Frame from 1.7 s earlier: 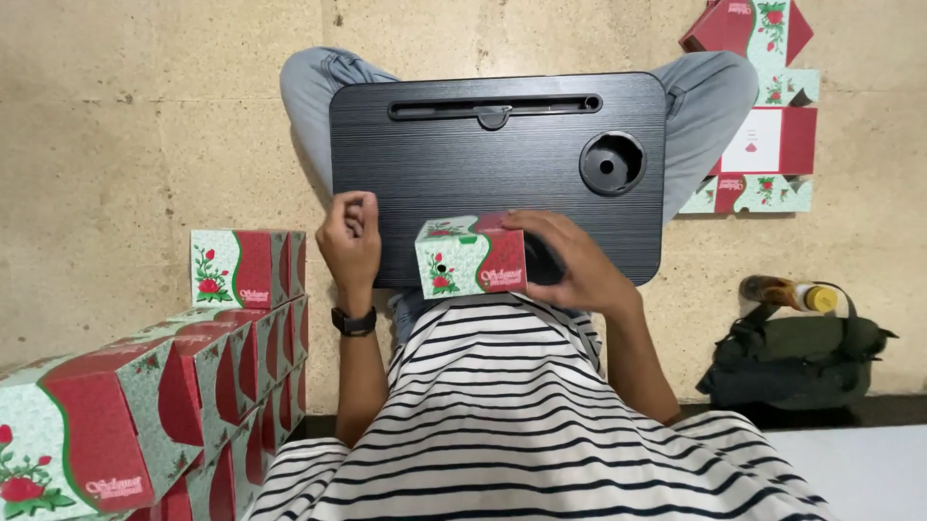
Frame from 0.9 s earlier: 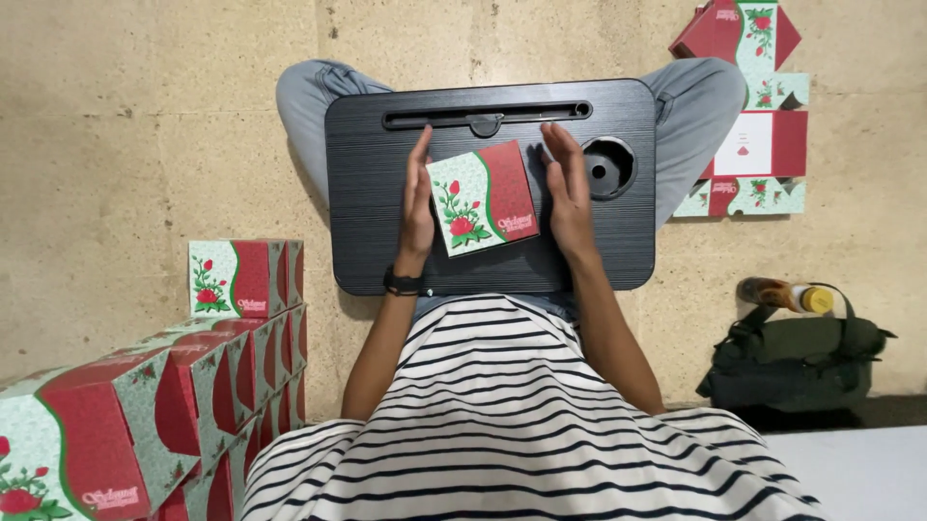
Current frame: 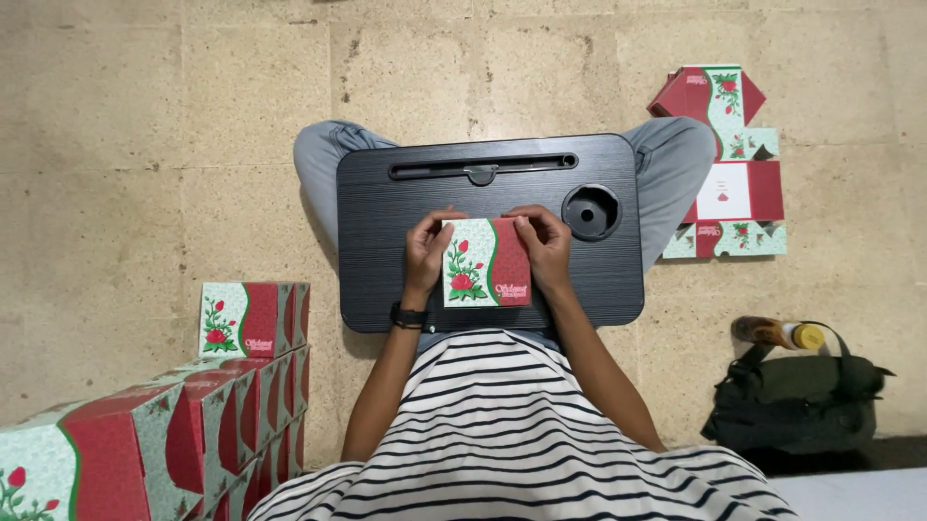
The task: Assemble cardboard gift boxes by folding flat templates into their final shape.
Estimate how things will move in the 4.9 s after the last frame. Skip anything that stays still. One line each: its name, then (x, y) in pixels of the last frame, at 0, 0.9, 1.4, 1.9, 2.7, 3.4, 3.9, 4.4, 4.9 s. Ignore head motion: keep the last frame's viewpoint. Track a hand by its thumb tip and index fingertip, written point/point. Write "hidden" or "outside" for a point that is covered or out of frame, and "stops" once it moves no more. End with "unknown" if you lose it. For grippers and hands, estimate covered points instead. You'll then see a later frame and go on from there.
assembled red and green floral gift box: (487, 262) (492, 264) (498, 268) (501, 270) (501, 273) (501, 273) (504, 273) (491, 271) (406, 293)
left hand: (452, 226)/(464, 220) (432, 219)/(455, 201) (445, 227)/(474, 215) (458, 229)/(480, 223) (470, 231)/(479, 226) (502, 232)/(480, 233) (519, 232)/(478, 235) (454, 244)/(432, 207) (416, 264)/(405, 235)
right hand: (516, 217)/(507, 216) (544, 206)/(534, 209) (553, 207)/(517, 214) (554, 204)/(521, 213) (548, 205)/(520, 216) (548, 205)/(520, 216) (549, 206)/(520, 217) (550, 204)/(521, 211) (491, 254)/(479, 230)

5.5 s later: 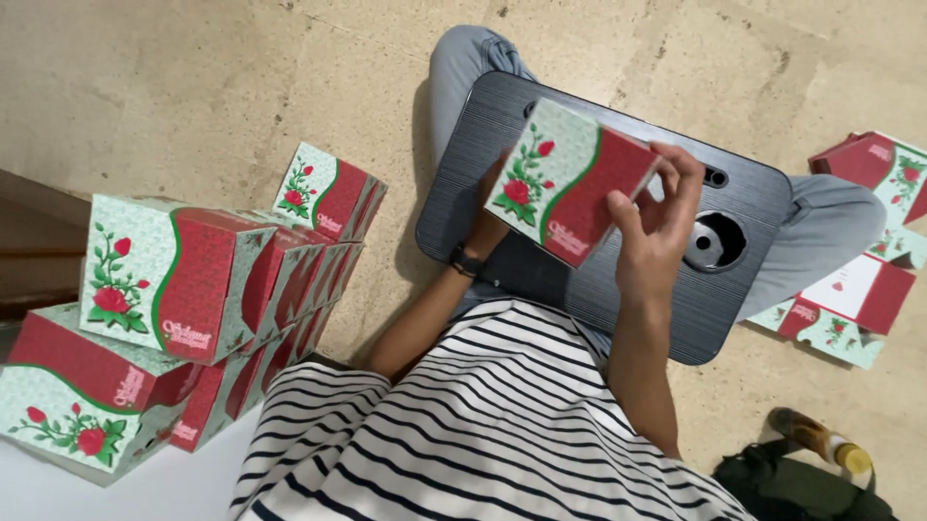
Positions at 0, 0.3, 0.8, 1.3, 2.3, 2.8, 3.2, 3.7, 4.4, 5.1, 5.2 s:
assembled red and green floral gift box: (571, 182) (377, 117) (321, 170) (312, 187) stops
flat red and green floral box template: (842, 282) (842, 282) (842, 282) (842, 282) (842, 282) (842, 282) (842, 282) (842, 282) (886, 264) outside outside
left hand: (503, 166)/(527, 159) (602, 199)/(610, 193) (608, 219)/(607, 212) (610, 221)/(608, 214) (619, 205)/(621, 195) (567, 189)/(567, 183) (590, 196)/(593, 190) (527, 120)/(524, 107) (539, 125)/(537, 114) stops
right hand: (604, 194)/(655, 158) (409, 104)/(443, 70) (341, 161)/(367, 147) (334, 183)/(354, 161) (355, 193)/(347, 166) (717, 174)/(718, 164) (796, 254)/(784, 273) (802, 270)/(788, 285) (798, 300)/(783, 307) (873, 309)/(856, 315) (919, 305)/(901, 317)

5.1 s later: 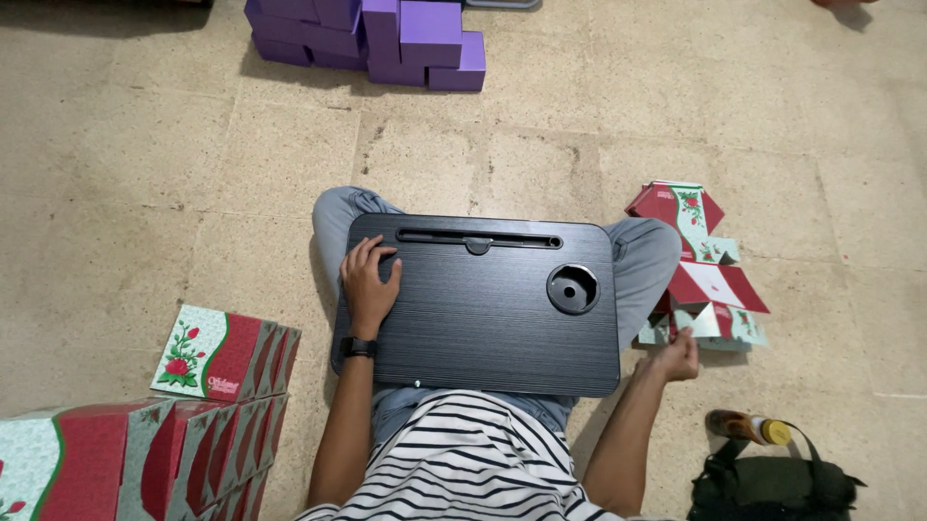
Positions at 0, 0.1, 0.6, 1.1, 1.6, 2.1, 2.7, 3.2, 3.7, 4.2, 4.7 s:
flat red and green floral box template: (710, 282) (720, 273) (787, 316) (611, 351) (526, 313) (492, 287) (495, 278) (501, 271) (487, 271) stops
left hand: (399, 261)/(395, 254) (398, 261)/(395, 254) (397, 262)/(396, 255) (526, 386)/(514, 302) (454, 337)/(395, 309) (451, 237)/(440, 231) (456, 285)/(448, 251) (491, 328)/(481, 284) (495, 322)/(489, 281) (500, 324)/(498, 285) (501, 326)/(498, 286)
right hand: (689, 324)/(680, 331) (711, 312)/(705, 324) (792, 305)/(781, 331) (550, 422)/(563, 432) (555, 457)/(555, 455) (548, 315)/(553, 328) (543, 313)/(555, 302) (550, 306)/(576, 280) (512, 314)/(518, 286) (510, 304)/(507, 289) (521, 264)/(534, 268)

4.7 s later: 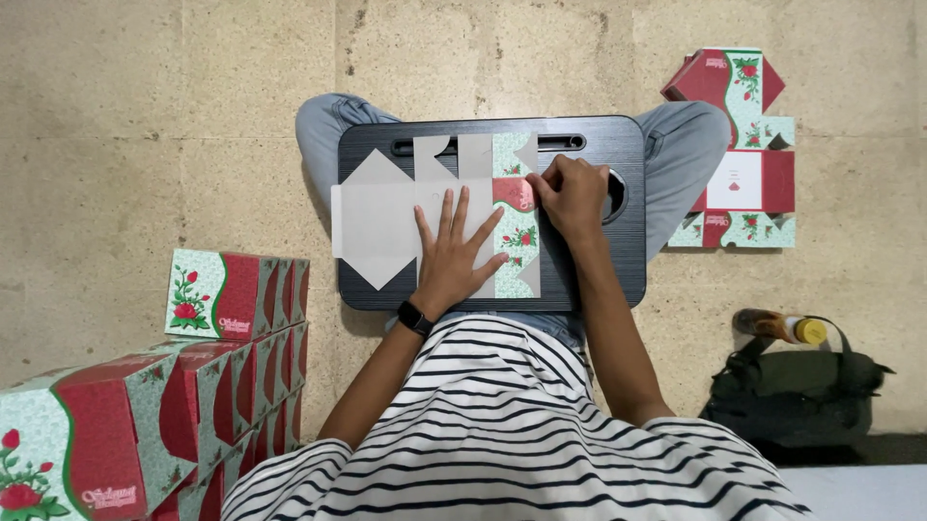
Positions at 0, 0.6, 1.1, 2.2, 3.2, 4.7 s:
left hand: (509, 255)/(504, 209) (510, 255)/(504, 210) (510, 255)/(505, 210) (510, 256)/(505, 211) (510, 256)/(504, 211) (373, 231)/(314, 211)
right hand: (530, 179)/(546, 182) (538, 205)/(555, 206) (539, 243)/(554, 246) (545, 190)/(551, 186) (545, 215)/(547, 213) (504, 222)/(500, 215)

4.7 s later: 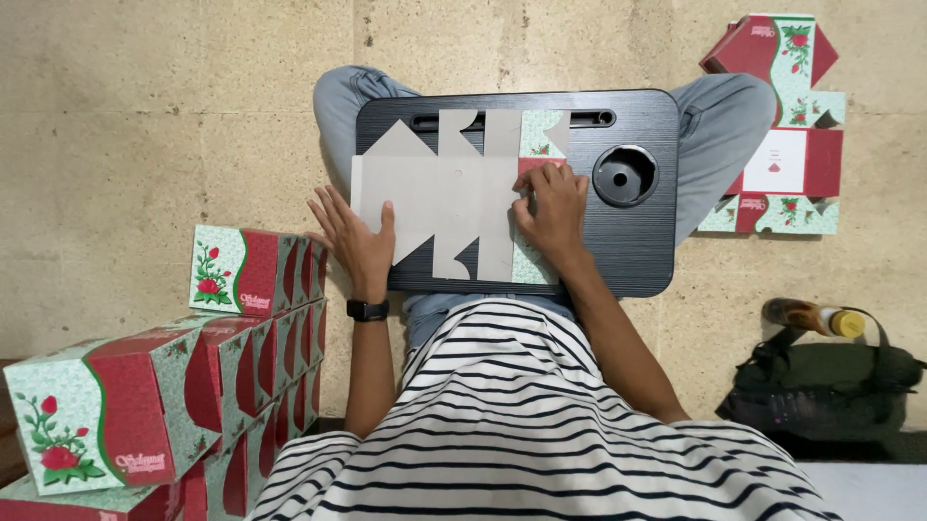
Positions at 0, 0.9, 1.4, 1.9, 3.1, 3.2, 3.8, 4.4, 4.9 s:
left hand: (388, 205)/(329, 183) (370, 167)/(362, 179) (380, 176)/(363, 184) (374, 201)/(378, 174) (362, 221)/(360, 207) (359, 216)/(357, 201) (495, 232)/(496, 198) (448, 166)/(421, 128) (454, 205)/(432, 177)

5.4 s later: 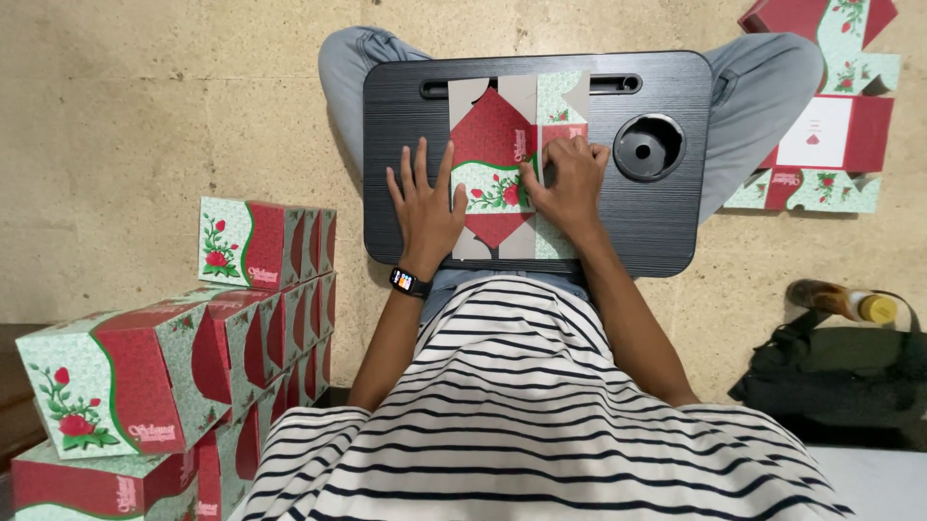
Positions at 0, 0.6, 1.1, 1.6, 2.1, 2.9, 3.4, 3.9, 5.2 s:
flat red and green floral box template: (517, 166) (521, 164) (521, 167) (508, 170) (501, 165) (534, 165) stops
left hand: (462, 185)/(452, 143) (465, 178)/(457, 122) (522, 252)/(466, 155) (455, 205)/(452, 171) (434, 219)/(439, 198) (542, 231)/(539, 175) (535, 213)/(534, 169) (546, 174)/(534, 113) (498, 240)/(489, 194)
right hand: (521, 166)/(543, 170) (524, 165)/(546, 170) (519, 167)/(543, 178) (527, 167)/(503, 160) (526, 162)/(506, 140) (632, 134)/(671, 94) (528, 166)/(541, 120) stops

